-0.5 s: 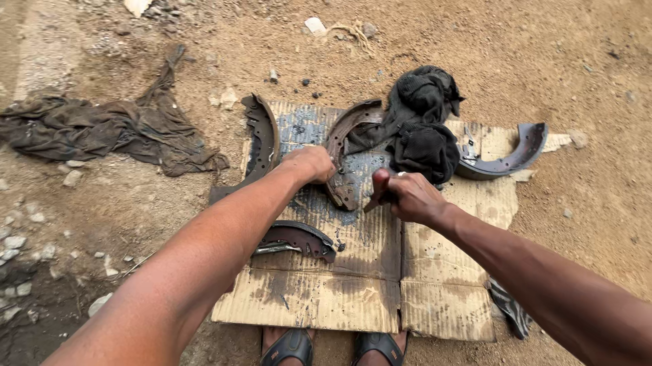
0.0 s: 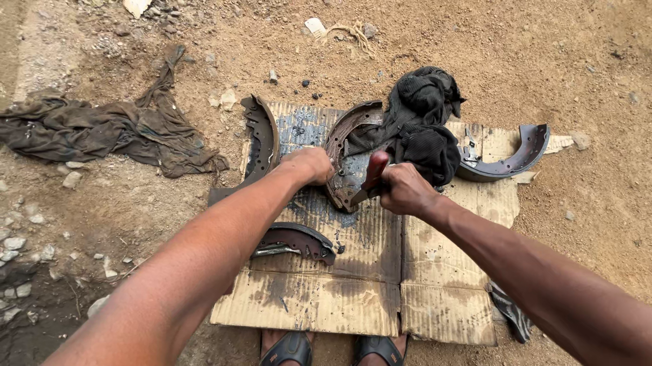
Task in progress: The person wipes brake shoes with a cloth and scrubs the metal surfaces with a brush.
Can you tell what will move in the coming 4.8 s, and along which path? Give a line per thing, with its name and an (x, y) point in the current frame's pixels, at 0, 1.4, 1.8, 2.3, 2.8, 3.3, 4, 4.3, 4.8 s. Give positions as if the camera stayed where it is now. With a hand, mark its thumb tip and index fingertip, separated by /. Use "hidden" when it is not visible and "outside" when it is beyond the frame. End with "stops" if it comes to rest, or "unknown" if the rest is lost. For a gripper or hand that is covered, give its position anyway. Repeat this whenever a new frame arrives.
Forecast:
red-handled brush: (373, 176) (365, 178) (372, 182) (374, 167) (342, 135) (346, 148) (352, 141) (347, 145) (341, 143)
left hand: (322, 172)/(318, 171) (324, 173)/(315, 172) (325, 173)/(316, 176) (325, 171)/(315, 170) (292, 166)/(293, 167) (294, 175)/(291, 176) (305, 178)/(296, 172) (309, 174)/(297, 169) (313, 174)/(299, 164)
right hand: (388, 186)/(371, 187) (380, 179)/(364, 186) (383, 190)/(373, 193) (390, 184)/(379, 182) (347, 165)/(342, 141) (342, 171)/(341, 161) (339, 167)/(345, 169) (343, 167)/(341, 164) (343, 165)/(339, 163)

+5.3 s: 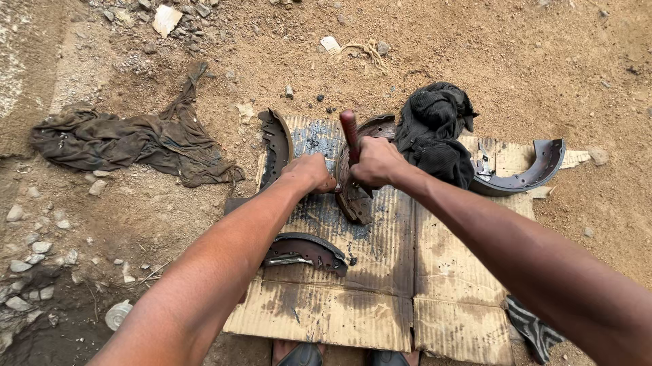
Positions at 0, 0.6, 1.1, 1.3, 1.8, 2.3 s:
red-handled brush: (352, 145) (355, 156) (355, 157) (357, 153) (365, 148) (365, 156)
right hand: (365, 163)/(361, 155) (361, 157)/(364, 160) (353, 149)/(368, 159) (357, 156)/(367, 164) (362, 165)/(363, 163) (366, 156)/(373, 163)

